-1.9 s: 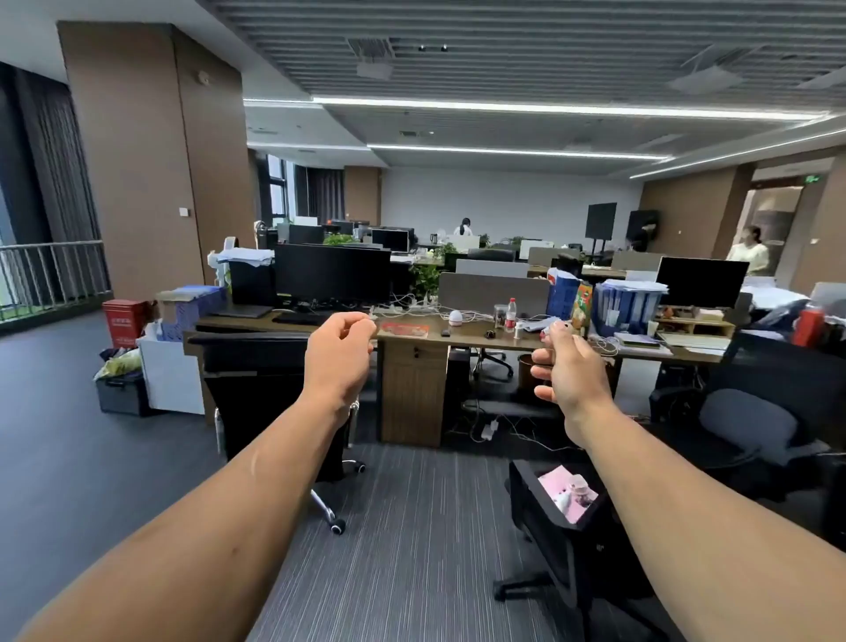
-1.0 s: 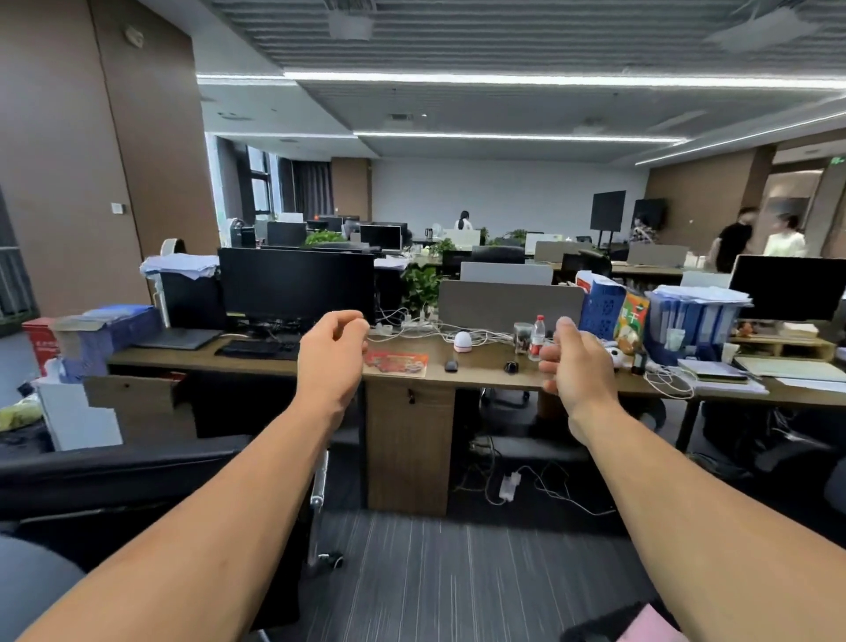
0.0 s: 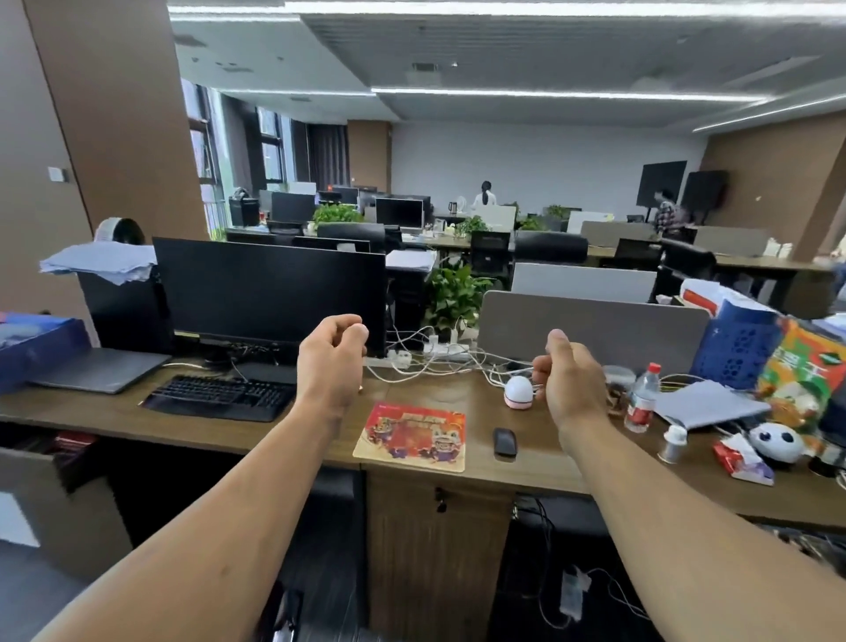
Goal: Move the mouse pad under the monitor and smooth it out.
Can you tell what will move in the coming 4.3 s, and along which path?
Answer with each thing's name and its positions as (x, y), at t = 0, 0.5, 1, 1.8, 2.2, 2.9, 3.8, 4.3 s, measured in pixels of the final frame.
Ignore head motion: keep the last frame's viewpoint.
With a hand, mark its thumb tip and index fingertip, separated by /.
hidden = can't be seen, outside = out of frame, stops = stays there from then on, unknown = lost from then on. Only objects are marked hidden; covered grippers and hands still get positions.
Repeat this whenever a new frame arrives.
red cartoon mouse pad: (412, 437) (412, 437) (412, 437) (413, 435) (406, 429) (337, 426) (337, 438) (336, 428)
left hand: (357, 327)/(367, 319) (391, 293)/(394, 288) (379, 334)/(380, 333) (370, 420)/(361, 428) (356, 409)/(359, 416) (317, 402)/(316, 400) (326, 436)/(316, 437) (319, 414)/(308, 411)
right hand: (558, 331)/(537, 355) (510, 282)/(499, 298) (469, 322)/(466, 337) (452, 433)/(469, 440) (448, 430)/(449, 433) (367, 408)/(372, 407) (327, 450)/(339, 442) (394, 411)/(405, 410)

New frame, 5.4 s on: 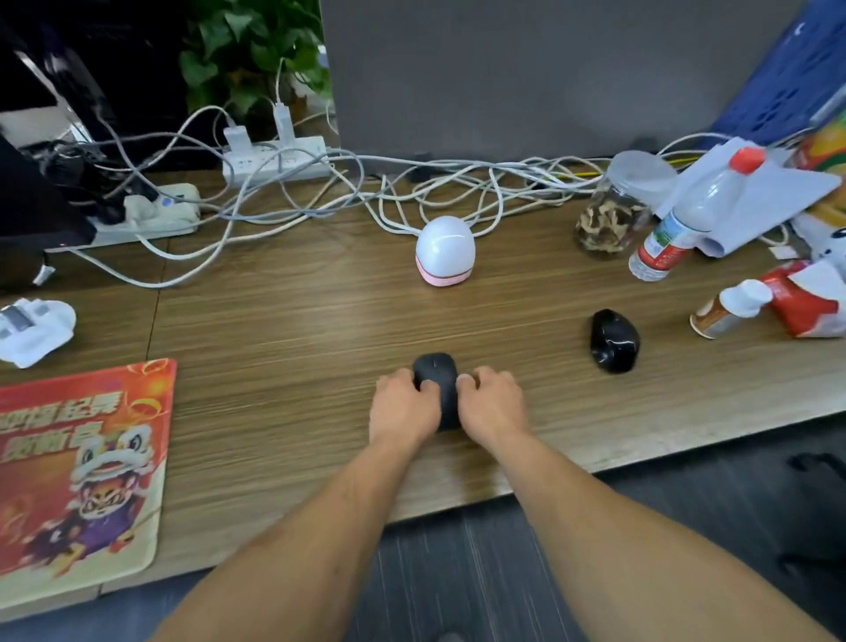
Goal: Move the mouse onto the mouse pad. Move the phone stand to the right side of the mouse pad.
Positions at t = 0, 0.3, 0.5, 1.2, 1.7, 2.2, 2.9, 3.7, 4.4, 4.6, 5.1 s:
flat matte black mouse: (436, 388) (437, 383) (430, 381) (118, 387) outside (23, 451) (16, 461) stops
white folding phone stand: (32, 330) (32, 330) (32, 330) (32, 330) (32, 330) (32, 330) (32, 330) (30, 331) (97, 313) (198, 312) (392, 351)
left hand: (424, 384)/(421, 391) (421, 379)/(420, 386) (413, 379)/(413, 386) (74, 404)/(93, 410) outside outside outside outside/(15, 335) (64, 326)/(88, 304) (161, 318)/(180, 295) (361, 354)/(370, 336)
right hand: (468, 374)/(471, 382) (459, 379)/(456, 388) (451, 373)/(446, 380) (129, 378)/(139, 384) outside/(23, 434) (21, 443)/(56, 456) (41, 324)/(71, 343) (49, 318)/(55, 326) (117, 315)/(112, 329) (219, 314)/(218, 330) (412, 356)/(407, 370)

